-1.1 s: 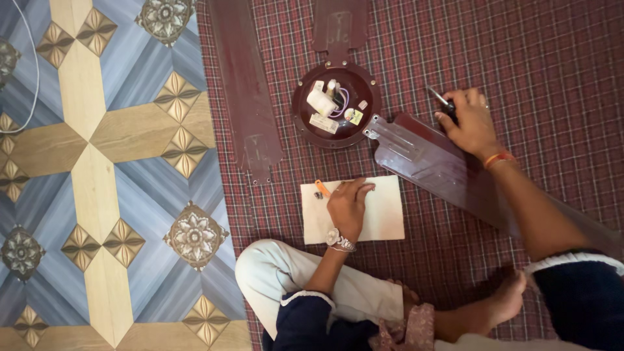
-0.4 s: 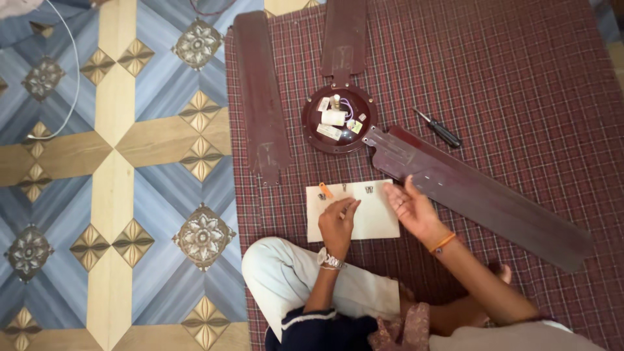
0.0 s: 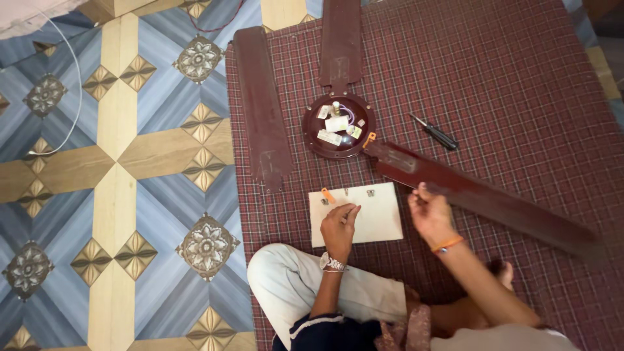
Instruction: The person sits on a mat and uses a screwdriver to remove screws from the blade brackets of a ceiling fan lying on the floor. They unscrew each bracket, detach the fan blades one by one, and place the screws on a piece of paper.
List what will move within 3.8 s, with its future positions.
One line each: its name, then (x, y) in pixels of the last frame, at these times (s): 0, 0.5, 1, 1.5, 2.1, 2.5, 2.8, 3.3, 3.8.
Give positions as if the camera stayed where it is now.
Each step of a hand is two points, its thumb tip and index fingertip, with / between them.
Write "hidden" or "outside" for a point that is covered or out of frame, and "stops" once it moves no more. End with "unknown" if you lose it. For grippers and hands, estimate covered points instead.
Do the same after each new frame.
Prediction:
maroon fan blade: (480, 201) (555, 51) (454, 57) (455, 51) stops
small orange gasket: (370, 140) (370, 140) (370, 140) (376, 136) (394, 188) (388, 185) (385, 185) (384, 179) (384, 179)
left hand: (359, 207)/(353, 206) (360, 200)/(355, 200) (363, 196)/(359, 195) (370, 194)/(366, 193) (375, 193)/(373, 187) (378, 195)/(373, 180) (380, 196)/(374, 179) (380, 196)/(366, 176) (363, 178)/(344, 163)
right hand: (425, 182)/(427, 182) (566, 97)/(577, 74) (491, 84)/(492, 69) (382, 121)/(390, 118) (400, 186)/(394, 185) (393, 183)/(390, 184) (392, 181)/(390, 183) (427, 154)/(430, 150) (442, 135)/(445, 119)

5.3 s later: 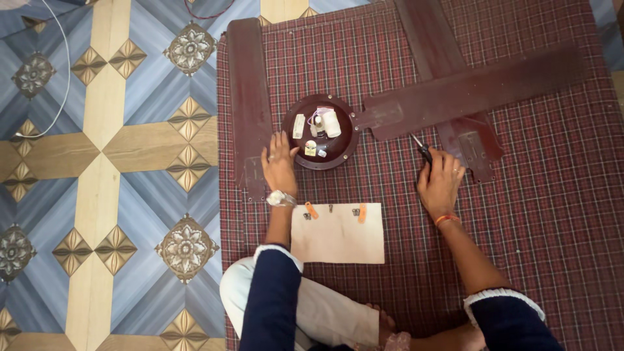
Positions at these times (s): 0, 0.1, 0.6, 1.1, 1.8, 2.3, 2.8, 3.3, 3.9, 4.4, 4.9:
black-handled screwdriver: (425, 153) (425, 153) (425, 153) (425, 153) (425, 159) (371, 154) (347, 145) (336, 150) (327, 154) (332, 155) (330, 147)
left hand: (298, 147)/(281, 131) (299, 150)/(282, 138) (306, 161)/(289, 147) (305, 159)/(289, 145) (331, 164)/(299, 137) (353, 166)/(314, 127) (352, 163)/(313, 124) (329, 165)/(306, 133) (346, 163)/(348, 155) (346, 162)/(349, 148) (349, 158)/(351, 141)
right hand: (427, 165)/(432, 148) (427, 164)/(432, 148) (427, 163)/(432, 147) (428, 163)/(433, 147) (434, 168)/(437, 152) (378, 155)/(382, 145) (362, 154)/(364, 141) (347, 154)/(350, 140) (360, 172)/(335, 159) (345, 154)/(353, 153) (344, 154)/(355, 156)

